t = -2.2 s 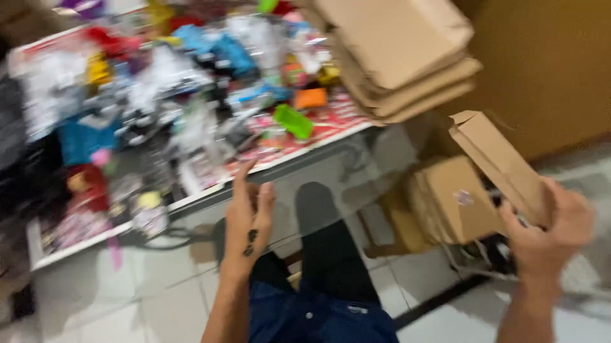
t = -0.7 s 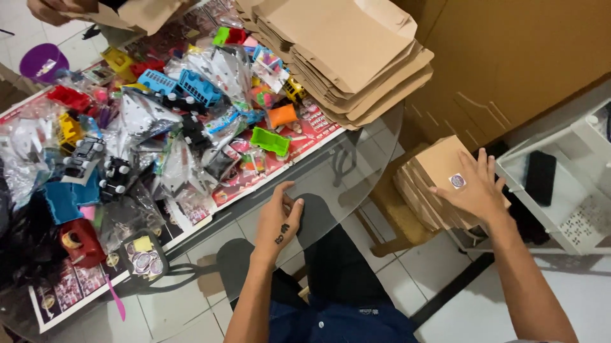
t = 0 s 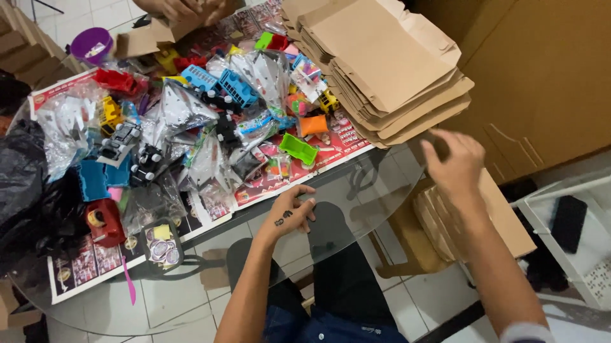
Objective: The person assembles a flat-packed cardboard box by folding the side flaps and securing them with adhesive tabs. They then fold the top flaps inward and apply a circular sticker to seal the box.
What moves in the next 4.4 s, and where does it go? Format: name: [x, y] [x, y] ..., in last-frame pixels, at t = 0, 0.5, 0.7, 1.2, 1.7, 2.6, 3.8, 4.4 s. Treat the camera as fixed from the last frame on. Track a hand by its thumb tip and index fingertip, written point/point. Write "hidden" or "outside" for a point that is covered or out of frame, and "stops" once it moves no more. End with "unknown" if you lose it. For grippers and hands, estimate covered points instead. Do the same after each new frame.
brown cardboard box blank with flaps: [377, 55] [379, 42] [379, 41] [391, 55] [371, 17] [375, 37] stops
left hand: [313, 201]/[316, 193] [312, 200]/[313, 193] [310, 197]/[311, 192] [310, 192]/[311, 193] [311, 196]/[312, 195] [325, 66]/[320, 65] [313, 65]/[312, 62] [315, 68]/[313, 63]
right hand: [421, 144]/[429, 133] [375, 110]/[378, 101] [389, 77]/[390, 79] [380, 98]/[381, 103] outside [331, 51]/[335, 41] [324, 56]/[328, 45] [320, 52]/[326, 44]

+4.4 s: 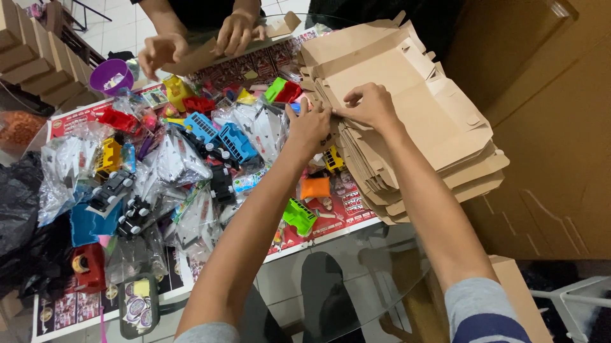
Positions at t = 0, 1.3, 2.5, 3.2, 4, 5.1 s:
brown cardboard box blank with flaps: [401, 97] [248, 230] [258, 328] [233, 279] [241, 275] [240, 289]
left hand: [329, 123]/[329, 115] [218, 230]/[208, 219] [193, 316]/[201, 297] [168, 277]/[173, 268] [249, 284]/[249, 269] [200, 342]/[174, 326]
right hand: [336, 110]/[343, 100] [218, 327]/[213, 310] [294, 245]/[294, 240] [293, 265]/[289, 259] [297, 263]/[298, 268] [291, 270]/[288, 241]

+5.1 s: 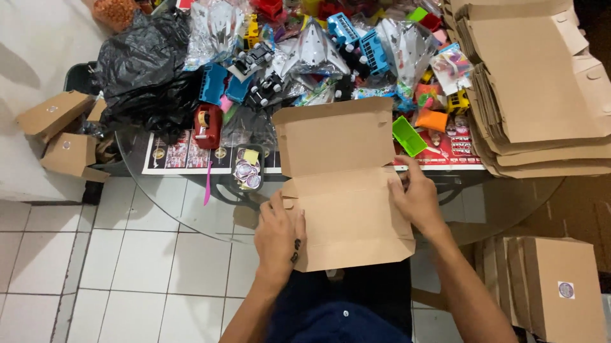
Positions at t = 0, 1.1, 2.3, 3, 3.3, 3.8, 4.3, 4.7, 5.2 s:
brown cardboard box blank with flaps: [344, 183] [358, 208] stops
left hand: [299, 213]/[280, 193] [319, 225]/[323, 204] [200, 129]/[204, 136] [197, 140]/[203, 144] [192, 145]/[195, 145] [315, 211]/[330, 188] [314, 208]/[327, 182] [304, 204]/[310, 190] [307, 206]/[311, 199]
right hand: [392, 183]/[396, 157] [377, 217]/[377, 201] [343, 217]/[323, 198] [340, 221]/[320, 202] [345, 223]/[326, 203] [328, 206]/[329, 199] [327, 206]/[324, 206] stops

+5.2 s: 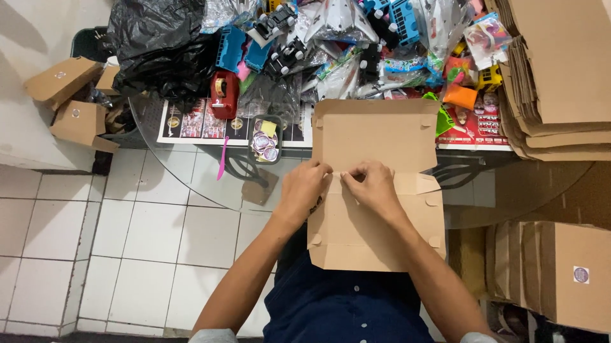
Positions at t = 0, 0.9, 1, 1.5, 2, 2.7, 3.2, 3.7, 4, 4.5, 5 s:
left hand: [324, 179]/[328, 172] [328, 184]/[327, 185] [326, 184]/[326, 186] [255, 141]/[261, 127] [214, 91]/[215, 96] [215, 105]/[221, 111] [218, 110]/[223, 115] [225, 117]/[227, 118] [213, 110]/[214, 110] [410, 180]/[440, 158] [404, 178]/[430, 153]
right hand: [343, 176]/[342, 179] [348, 176]/[364, 182] [355, 174]/[368, 182] [344, 178]/[361, 184] [336, 174]/[360, 182] [343, 173]/[361, 184] [344, 174]/[363, 184] [344, 175]/[362, 183] [360, 177]/[357, 179] [422, 182]/[416, 179] [417, 176]/[409, 173]

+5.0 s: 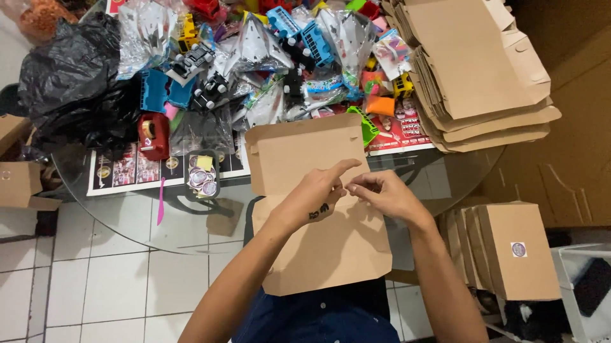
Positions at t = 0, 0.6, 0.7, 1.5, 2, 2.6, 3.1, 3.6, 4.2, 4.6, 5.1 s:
left hand: [340, 191]/[358, 164] [330, 192]/[333, 179] [329, 201]/[329, 186] [330, 204]/[329, 186] [329, 204]/[328, 186] [328, 203]/[335, 188] [331, 207]/[335, 191] [330, 208]/[336, 190] [337, 207]/[340, 187] [326, 219]/[325, 195] [254, 190]/[243, 191]
right hand: [349, 188]/[343, 186] [352, 187]/[350, 189] [351, 186]/[351, 188] [351, 189]/[349, 192] [349, 187]/[350, 190] [351, 184]/[351, 191] [342, 185]/[349, 191] [347, 186]/[360, 193] [352, 186]/[359, 189] [349, 188]/[358, 192] [364, 173]/[378, 166]

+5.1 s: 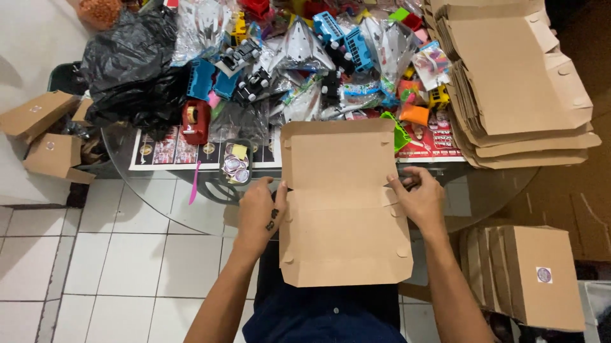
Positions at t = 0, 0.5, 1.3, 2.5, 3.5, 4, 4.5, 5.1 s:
brown cardboard box blank with flaps: [342, 201] [347, 199] [348, 178] [342, 184] [422, 151] [401, 185] [361, 196] [357, 197]
left hand: [283, 181]/[271, 182] [285, 180]/[287, 176] [327, 172]/[316, 145] [405, 174]/[404, 167] [371, 137]/[346, 104] [361, 146]/[347, 120] [308, 177]/[320, 171] [342, 184]/[345, 161]
right hand: [391, 178]/[406, 173] [396, 178]/[399, 170] [403, 194]/[402, 186] [435, 187]/[431, 182] [445, 188]/[467, 167] [450, 165]/[451, 152] [397, 172]/[398, 161] [383, 175]/[375, 162]

